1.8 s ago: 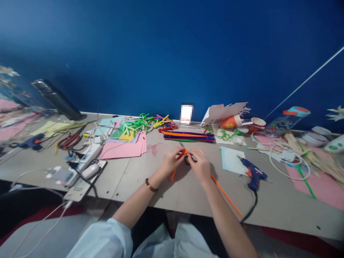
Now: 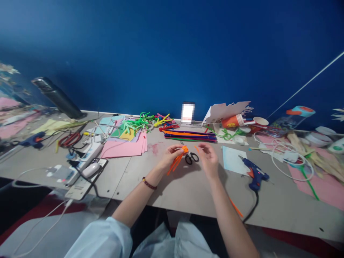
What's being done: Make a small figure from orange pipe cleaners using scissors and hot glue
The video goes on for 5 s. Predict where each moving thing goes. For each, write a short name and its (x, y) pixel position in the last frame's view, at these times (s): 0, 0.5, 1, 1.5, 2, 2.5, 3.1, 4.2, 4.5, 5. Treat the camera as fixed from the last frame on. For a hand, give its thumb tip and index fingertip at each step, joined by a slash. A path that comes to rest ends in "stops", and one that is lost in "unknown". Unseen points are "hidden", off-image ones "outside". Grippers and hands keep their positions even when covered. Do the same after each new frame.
left hand: (184, 151)/(184, 148) (186, 151)/(184, 150) (187, 152)/(188, 154) (189, 155)/(189, 157) stops
right hand: (200, 149)/(201, 145) (189, 153)/(188, 151) stops

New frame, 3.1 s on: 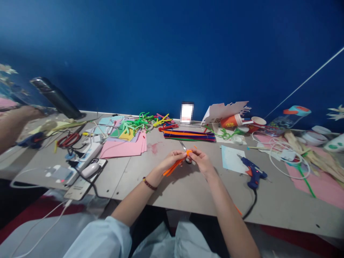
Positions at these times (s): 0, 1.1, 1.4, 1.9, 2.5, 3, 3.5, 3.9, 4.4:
left hand: (187, 154)/(188, 159) (188, 152)/(188, 158) (188, 152)/(188, 157) (188, 152)/(188, 158) (187, 154)/(188, 162) (190, 155)/(188, 152) stops

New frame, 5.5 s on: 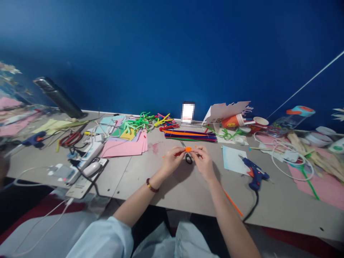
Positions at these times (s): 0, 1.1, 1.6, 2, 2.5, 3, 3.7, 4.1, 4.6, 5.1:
left hand: (186, 152)/(187, 151) (186, 152)/(188, 153) (189, 155)/(189, 157) (188, 155)/(188, 158) (188, 155)/(189, 159) (188, 155)/(188, 159) (188, 153)/(187, 155) (188, 153)/(187, 150) (188, 155)/(189, 152) (189, 156)/(189, 152)

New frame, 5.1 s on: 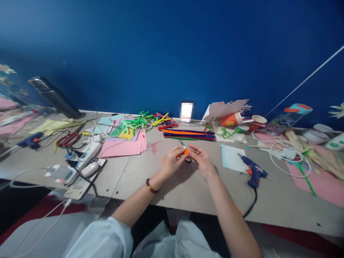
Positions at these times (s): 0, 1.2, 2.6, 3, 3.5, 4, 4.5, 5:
orange pipe cleaner figure: (186, 152) (186, 150) (186, 155) (185, 157) (184, 156) (184, 158) (182, 158) (184, 155)
left hand: (188, 155)/(188, 151) (189, 152)/(189, 154) (189, 156)/(186, 160) (188, 156)/(186, 161) (188, 157)/(186, 160) (188, 159)/(185, 162) (189, 157)/(186, 162) (184, 155)/(186, 154)
right hand: (189, 152)/(189, 146) (191, 151)/(187, 148) (186, 158)/(183, 154) (186, 157)/(183, 155) (185, 159)/(182, 154) (186, 158)/(181, 156) (186, 158)/(182, 157) (187, 157)/(187, 151)

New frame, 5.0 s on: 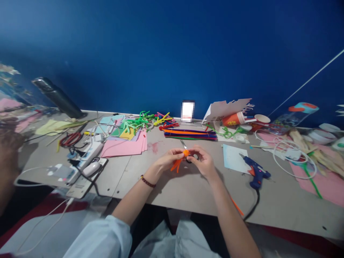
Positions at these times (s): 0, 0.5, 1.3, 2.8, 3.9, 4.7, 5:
right hand: (188, 157)/(188, 151) (190, 154)/(190, 150) (191, 151)/(189, 149) (188, 154)/(187, 148) (192, 152)/(189, 149) (195, 149)/(192, 151) (195, 148)/(193, 150)

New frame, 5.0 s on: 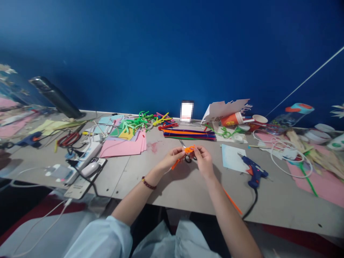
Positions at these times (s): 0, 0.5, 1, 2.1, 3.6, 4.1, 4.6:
left hand: (188, 152)/(186, 155) (188, 153)/(188, 154) (185, 150)/(185, 154) (182, 147)/(184, 154) (188, 156)/(190, 158) (186, 152)/(187, 154) (185, 149)/(186, 153)
right hand: (195, 148)/(192, 150) (192, 148)/(191, 151) (189, 152)/(188, 153) (188, 152)/(186, 145) (190, 151)/(191, 153) (193, 149)/(192, 148) (191, 153)/(188, 153)

